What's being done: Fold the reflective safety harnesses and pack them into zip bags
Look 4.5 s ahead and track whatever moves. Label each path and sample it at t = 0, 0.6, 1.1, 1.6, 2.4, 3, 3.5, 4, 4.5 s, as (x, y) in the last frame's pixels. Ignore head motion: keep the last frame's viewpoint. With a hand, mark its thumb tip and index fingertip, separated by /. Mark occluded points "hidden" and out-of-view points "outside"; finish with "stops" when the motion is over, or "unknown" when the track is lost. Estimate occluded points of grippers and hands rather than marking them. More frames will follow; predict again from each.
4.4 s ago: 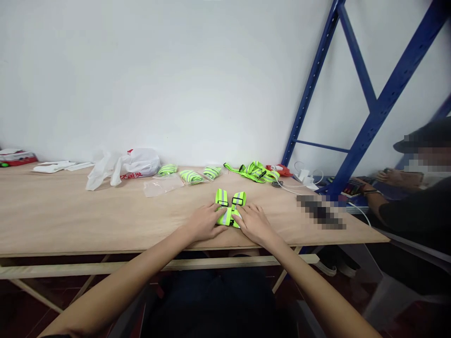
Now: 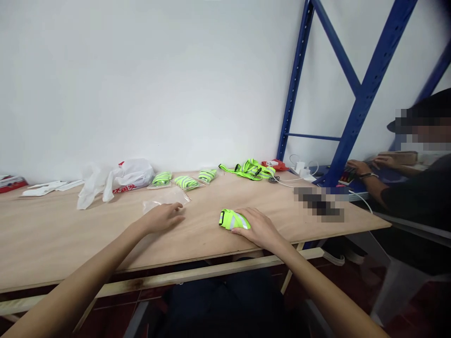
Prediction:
neon reflective safety harness: (235, 221) (242, 221) (244, 221) (240, 227) (237, 227) (240, 227) (238, 226) (233, 227) (231, 224)
clear plastic zip bag: (166, 201) (190, 221) (196, 223) (208, 229) (215, 223) (215, 225) (216, 223) stops
left hand: (183, 216)/(182, 209) (209, 222)/(205, 193) (211, 240)/(220, 199) (229, 247)/(240, 204) (239, 246)/(246, 220) (238, 245)/(244, 213) (242, 248)/(245, 212) (234, 251)/(243, 212) (240, 247)/(246, 216)
right hand: (233, 229)/(234, 212) (240, 228)/(241, 212) (243, 228)/(242, 211) (239, 234)/(236, 215) (237, 234)/(237, 215) (252, 239)/(247, 219) (245, 233)/(241, 215) (241, 236)/(238, 217) (238, 229)/(236, 220)

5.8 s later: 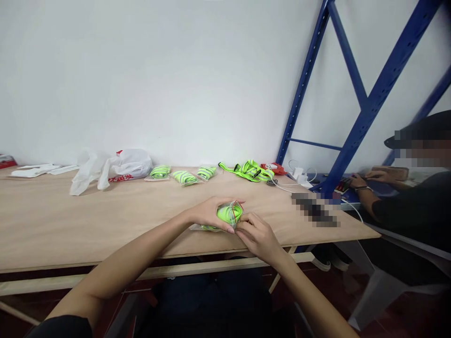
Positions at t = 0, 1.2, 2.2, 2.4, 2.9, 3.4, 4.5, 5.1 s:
neon reflective safety harness: (225, 215) (206, 215) (206, 216) (206, 216) (207, 216) (207, 216) (203, 213) (177, 202)
clear plastic zip bag: (217, 218) (219, 224) (217, 227) (217, 228) (218, 227) (217, 228) (214, 222) (180, 206)
left hand: (234, 235)/(245, 203) (236, 257)/(250, 223) (243, 255)/(246, 223) (243, 256)/(246, 224) (241, 255)/(245, 224) (240, 258)/(244, 228) (237, 243)/(235, 229) (190, 216)/(193, 194)
right hand: (239, 228)/(234, 231) (230, 239)/(219, 235) (244, 245)/(234, 240) (244, 246)/(233, 240) (243, 247)/(233, 238) (241, 247)/(229, 240) (236, 250)/(230, 237) (242, 244)/(235, 225)

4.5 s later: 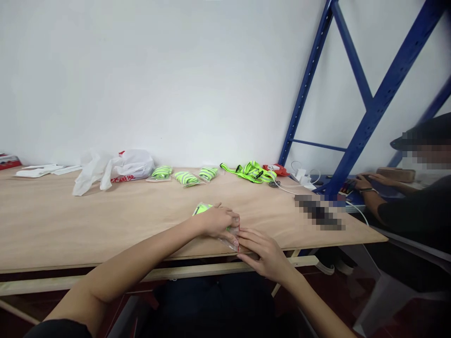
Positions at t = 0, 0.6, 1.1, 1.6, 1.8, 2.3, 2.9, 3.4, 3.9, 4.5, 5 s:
neon reflective safety harness: (206, 214) (179, 203) (162, 187) (176, 181) (175, 178) stops
clear plastic zip bag: (217, 223) (183, 207) (163, 189) (176, 183) (175, 179) stops
neon reflective safety harness: (251, 173) (251, 173) (251, 173) (251, 173) (251, 173) (251, 173) (247, 173) (214, 198) (217, 200) (216, 200) (224, 205)
left hand: (240, 245)/(238, 231) (192, 217)/(195, 194) (173, 202)/(171, 199) (191, 191)/(192, 184) (190, 187)/(190, 183) (191, 187)/(194, 183) (197, 195)/(200, 192) (204, 197)/(208, 197) (190, 201)/(190, 202) (187, 212)/(192, 204) (215, 197)/(212, 197)
right hand: (239, 252)/(233, 239) (246, 246)/(238, 227) (244, 246)/(237, 236) (244, 247)/(236, 239) (244, 247)/(237, 239) (245, 230)/(239, 224) (239, 191)/(241, 187) (213, 204)/(204, 198) (249, 184)/(249, 191) (247, 187)/(246, 188) (215, 204)/(212, 197)

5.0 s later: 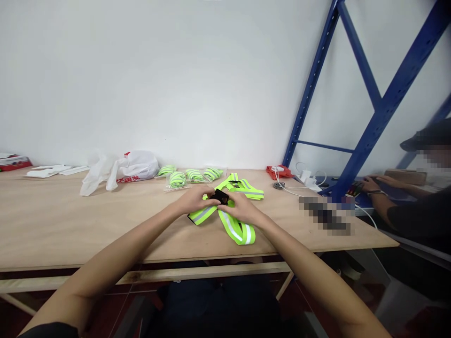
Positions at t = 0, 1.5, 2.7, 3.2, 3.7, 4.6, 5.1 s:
neon reflective safety harness: (229, 207) (243, 209) (200, 210) (202, 209) (205, 212) (210, 208) (209, 208)
left hand: (220, 199)/(217, 199) (219, 196)/(220, 189) unknown
right hand: (219, 205)/(217, 199) (281, 212)/(270, 205) (290, 206)/(278, 194) (299, 217)/(292, 211) (296, 220)/(291, 210) (246, 240)/(243, 229) (246, 240)/(241, 230)

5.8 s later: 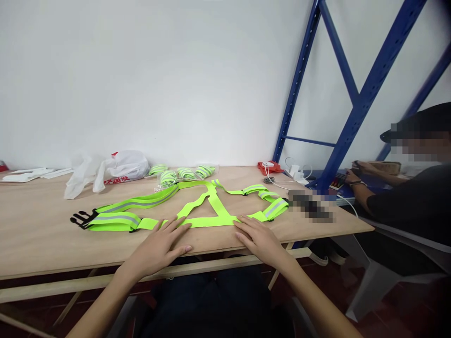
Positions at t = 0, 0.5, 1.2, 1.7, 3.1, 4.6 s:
left hand: (189, 247)/(192, 226) (190, 247)/(192, 226) (190, 254)/(191, 226) (192, 254)/(191, 227) (232, 269)/(230, 225) (231, 266)/(229, 228)
right hand: (237, 234)/(232, 223) (237, 233)/(232, 224) (237, 233)/(233, 223) (237, 233)/(233, 224) (232, 248)/(232, 218) (244, 191)/(241, 189)

